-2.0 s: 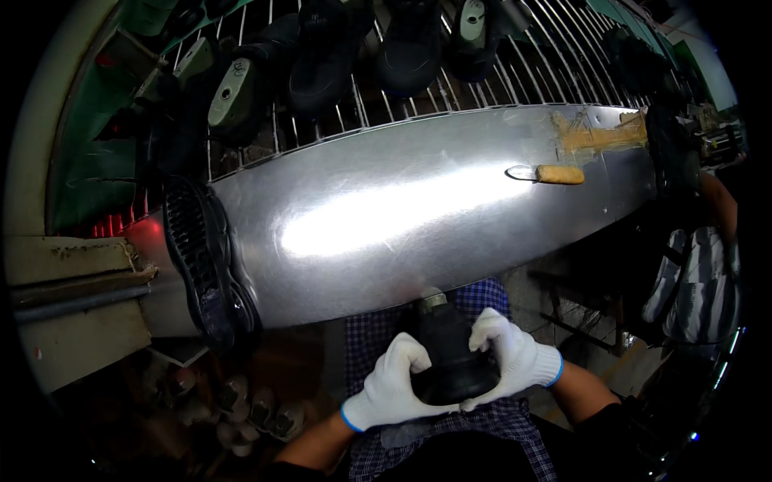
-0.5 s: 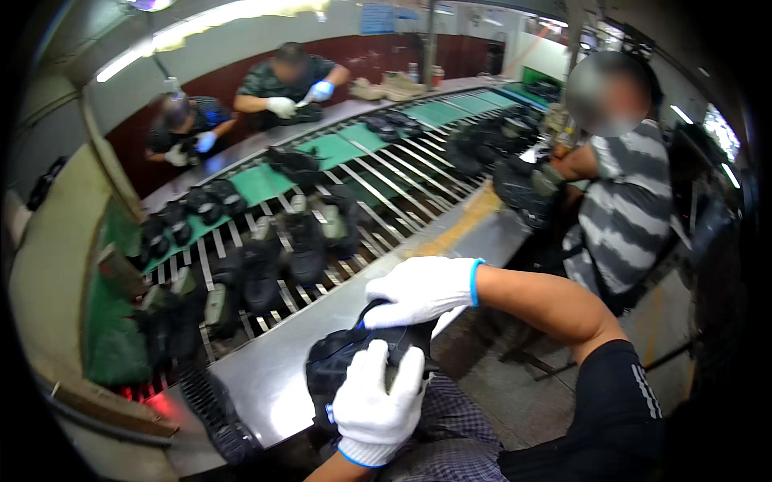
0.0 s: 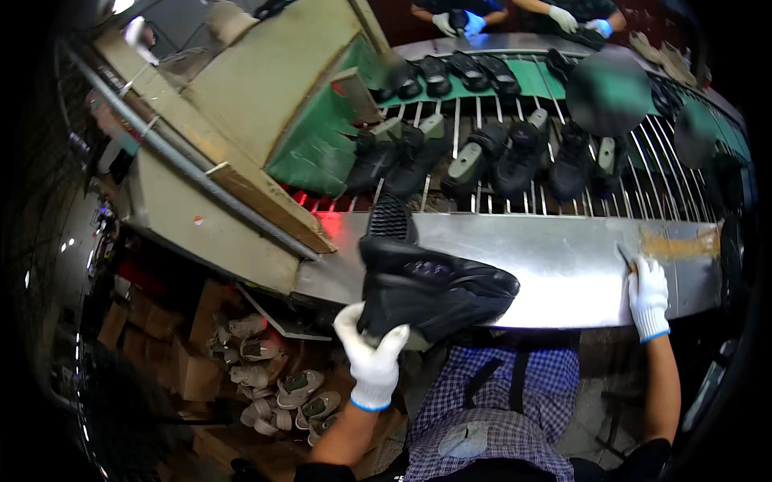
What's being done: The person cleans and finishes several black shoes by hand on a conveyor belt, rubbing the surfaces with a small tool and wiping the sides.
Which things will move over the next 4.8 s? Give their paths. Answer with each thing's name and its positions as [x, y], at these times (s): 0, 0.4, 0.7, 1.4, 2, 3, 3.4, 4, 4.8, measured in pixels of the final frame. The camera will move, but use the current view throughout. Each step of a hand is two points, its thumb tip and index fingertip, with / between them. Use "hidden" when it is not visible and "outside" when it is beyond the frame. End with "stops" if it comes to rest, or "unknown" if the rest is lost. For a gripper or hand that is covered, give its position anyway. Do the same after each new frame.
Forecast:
black sneaker on green last: [428, 293] [526, 294] [547, 278] [547, 279] [547, 279] [538, 277] [541, 279] [552, 275] [503, 311]
wooden-handled knife: [631, 265] [591, 321] [533, 324] [537, 310] [570, 290] [598, 285] [587, 296] [569, 284] [645, 279]
left hand: [400, 325]/[365, 301] [501, 345]/[478, 311] [510, 328]/[517, 253] [510, 323]/[521, 258] [542, 306]/[539, 240] [502, 309]/[509, 245] [525, 301]/[526, 236] [529, 294]/[541, 237] [469, 250]/[465, 239]
right hand: [636, 279]/[638, 261] [594, 323]/[581, 311] [525, 324]/[509, 321] [533, 326]/[541, 310] [561, 295]/[570, 300] [584, 298]/[591, 279] [573, 308]/[584, 295] [561, 300]/[560, 272] [547, 321]/[551, 318]

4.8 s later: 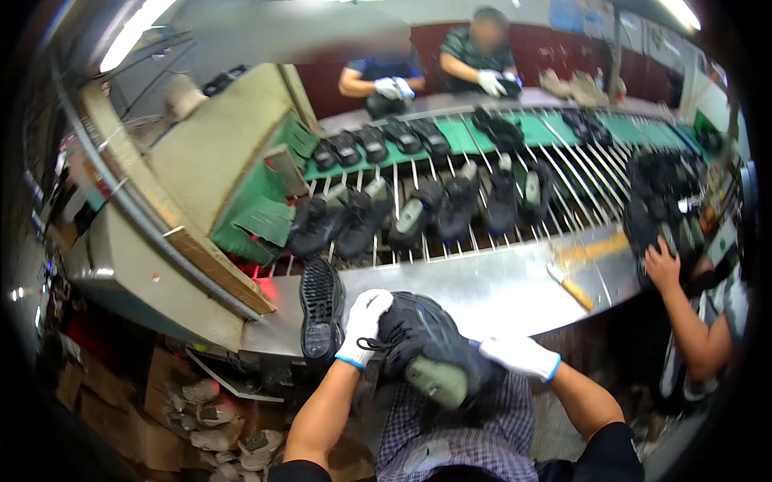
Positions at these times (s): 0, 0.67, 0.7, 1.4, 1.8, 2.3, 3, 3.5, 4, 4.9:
black sneaker on green last: [432, 349] [437, 398] [436, 398] [474, 364] [473, 321] [467, 356] [597, 199] [622, 186] stops
black rubber sole: [321, 308] [321, 308] [321, 308] [321, 308] [321, 308] [321, 308] [321, 308] [321, 308] [353, 328] [523, 358]
black shoe upper on green last: [534, 193] [534, 193] [534, 193] [534, 193] [534, 193] [534, 193] [534, 193] [578, 179] [634, 260] [541, 398]
left hand: [390, 302]/[387, 294] [418, 323]/[426, 320] [419, 322]/[427, 319] [429, 375]/[444, 334] [478, 370]/[469, 319] [475, 386]/[482, 369] [405, 344]/[395, 323] [436, 339]/[427, 332] [347, 281]/[327, 263] [524, 362]/[527, 334]
right hand: [476, 349]/[483, 346] [439, 345]/[441, 355] [435, 335]/[441, 347] [527, 353]/[495, 351] [515, 333]/[528, 300] [513, 353]/[506, 351] [612, 206]/[610, 198] [580, 197]/[591, 189] [616, 297]/[596, 286] [560, 374]/[529, 377]

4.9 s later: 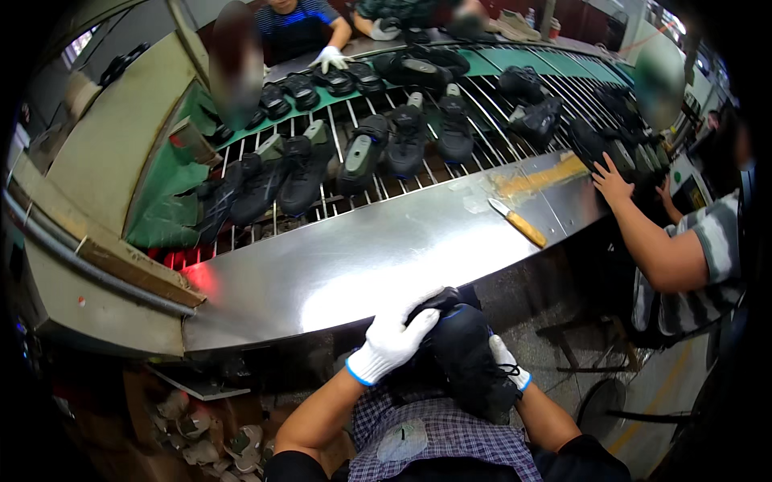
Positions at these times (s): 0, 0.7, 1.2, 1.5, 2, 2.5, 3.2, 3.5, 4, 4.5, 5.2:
black rubber sole: [432, 316] [420, 323] [374, 318] [363, 341] [372, 344] [367, 355] [365, 351] [368, 359] [399, 351] [431, 341] [423, 348]
black shoe upper on green last: [467, 359] [452, 358] [389, 375] [395, 398] [381, 395] [381, 399] [380, 393] [373, 398] [420, 389] [447, 381] [414, 393]
left hand: [435, 320]/[435, 287] [436, 360]/[420, 302] [362, 356]/[329, 303] [352, 377]/[320, 326] [336, 372]/[324, 325] [329, 379]/[312, 316] [326, 367]/[312, 320] [320, 367]/[310, 325] [364, 308]/[379, 291] [432, 348]/[426, 323] [432, 308]/[431, 296]
right hand: [490, 327]/[456, 331] [463, 341]/[437, 351] [408, 374]/[402, 354] [386, 352]/[379, 324] [413, 374]/[397, 336] [404, 380]/[386, 334] [413, 378]/[385, 349] [415, 403]/[393, 373] [392, 360]/[364, 301] [479, 301]/[462, 284] [455, 350]/[442, 294]

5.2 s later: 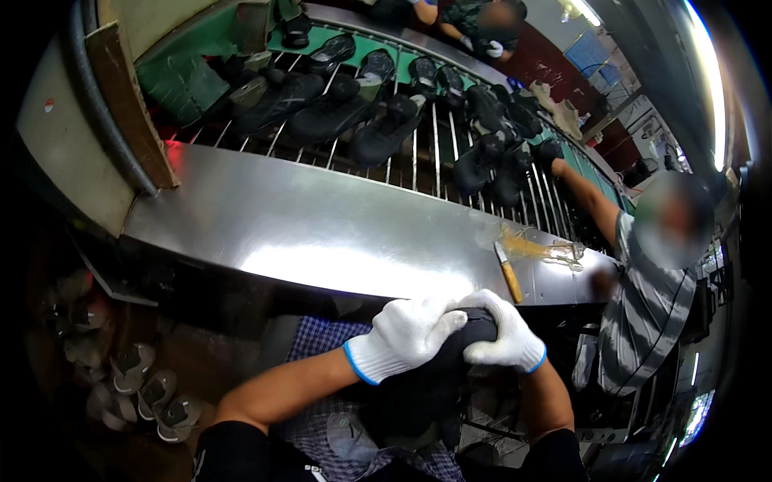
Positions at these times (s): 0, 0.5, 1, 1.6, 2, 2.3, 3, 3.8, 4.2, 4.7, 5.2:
black rubber sole: [417, 343] [413, 346] [424, 341] [384, 363] [391, 367] [396, 370] [396, 382] [381, 394] [405, 354] [484, 236] [483, 219]
black shoe upper on green last: [425, 383] [425, 386] [422, 387] [375, 357] [389, 376] [399, 348] [394, 349] [383, 361] [381, 327] [453, 262] [451, 243]
left hand: [458, 311]/[454, 301] [405, 364]/[429, 313] [394, 383]/[427, 351] [349, 276]/[371, 295] [422, 302]/[421, 319] [401, 320]/[403, 313] [388, 403]/[377, 367] [379, 406]/[370, 325] [366, 364]/[376, 287] [470, 319]/[485, 269] [454, 297]/[484, 243]
right hand: [456, 356]/[454, 303] [457, 360]/[453, 309] [455, 353]/[454, 309] [409, 407]/[409, 349] [408, 402]/[430, 359] [382, 405]/[397, 403] [389, 411]/[412, 358] [382, 415]/[400, 334] [391, 376]/[373, 327] [509, 258]/[514, 240] [499, 232]/[490, 213]

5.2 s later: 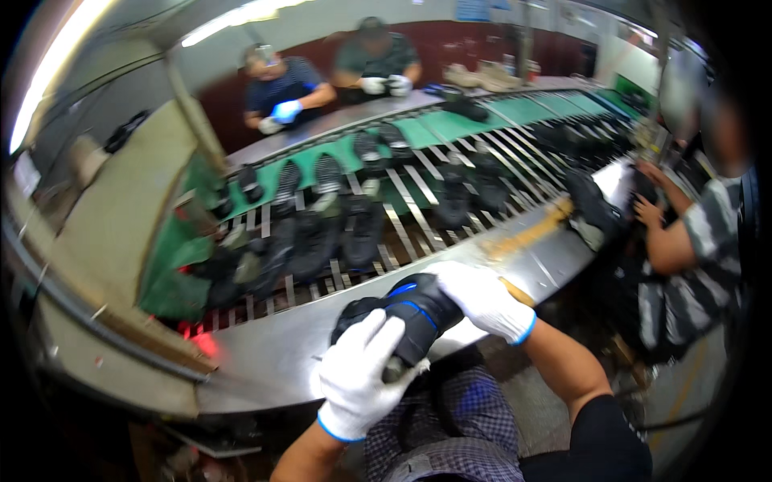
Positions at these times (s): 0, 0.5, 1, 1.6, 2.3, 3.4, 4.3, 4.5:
wooden-handled knife: [516, 292] [475, 322] [419, 357] [346, 358] [337, 391] [344, 343] [373, 338] [437, 295]
black rubber sole: [410, 293] [288, 293] [321, 340] [336, 317] [332, 317] [328, 306] [345, 312] [340, 309]
black shoe upper on green last: [392, 328] [272, 320] [336, 363] [343, 347] [339, 347] [330, 347] [349, 341] [347, 335]
left hand: [419, 363]/[403, 323] [265, 328]/[231, 305] [342, 402]/[297, 391] [341, 389]/[304, 335] [332, 387]/[299, 338] [331, 349]/[302, 311] [357, 351]/[322, 307] [356, 344]/[322, 300]
right hand: [435, 289]/[427, 274] [478, 292]/[468, 267] [419, 355]/[410, 348] [347, 384]/[343, 387] [333, 391]/[332, 402] [346, 333]/[338, 350] [370, 343]/[378, 348] [424, 305]/[421, 307]

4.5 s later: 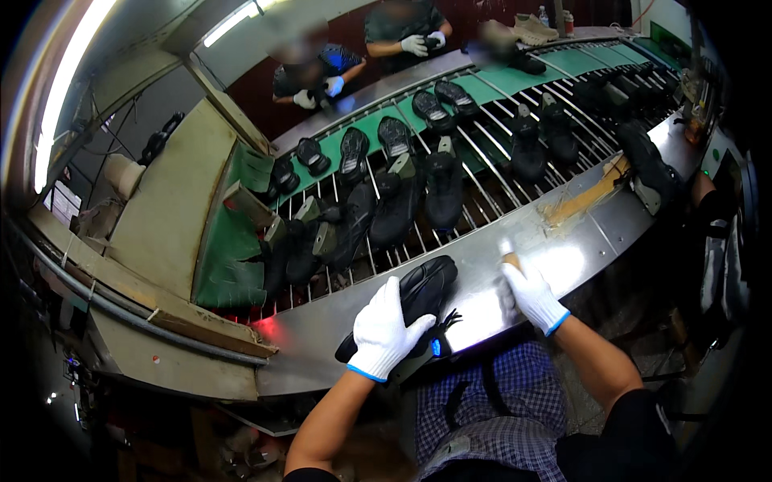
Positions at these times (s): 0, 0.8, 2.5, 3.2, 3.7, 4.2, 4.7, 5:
wooden-handled knife: [513, 263] [478, 297] [525, 269] stops
black rubber sole: [413, 283] [418, 295] [454, 371] [451, 370] [599, 172] [624, 149] stops
black shoe upper on green last: [420, 311] [428, 327] [429, 392] [420, 388] [579, 174] [604, 148] stops
black rubber sole: [353, 153] [353, 153] [353, 153] [353, 153] [353, 153] [353, 153] [360, 141] [312, 171]
black rubber sole: [394, 137] [394, 137] [394, 137] [394, 137] [394, 137] [394, 137] [401, 126] [375, 142]
left hand: [430, 320]/[393, 276] [403, 357]/[358, 316] [394, 327]/[394, 318] [382, 309]/[394, 309] [344, 314]/[343, 306] [358, 190]/[346, 170] [359, 171]/[348, 157] [318, 205]/[301, 178]
right hand: [498, 274]/[495, 276] [476, 311]/[478, 294] [459, 386]/[464, 363] [467, 404]/[445, 385] [612, 183]/[588, 189] [474, 143]/[474, 117] [403, 149]/[407, 151] [392, 175]/[399, 171]

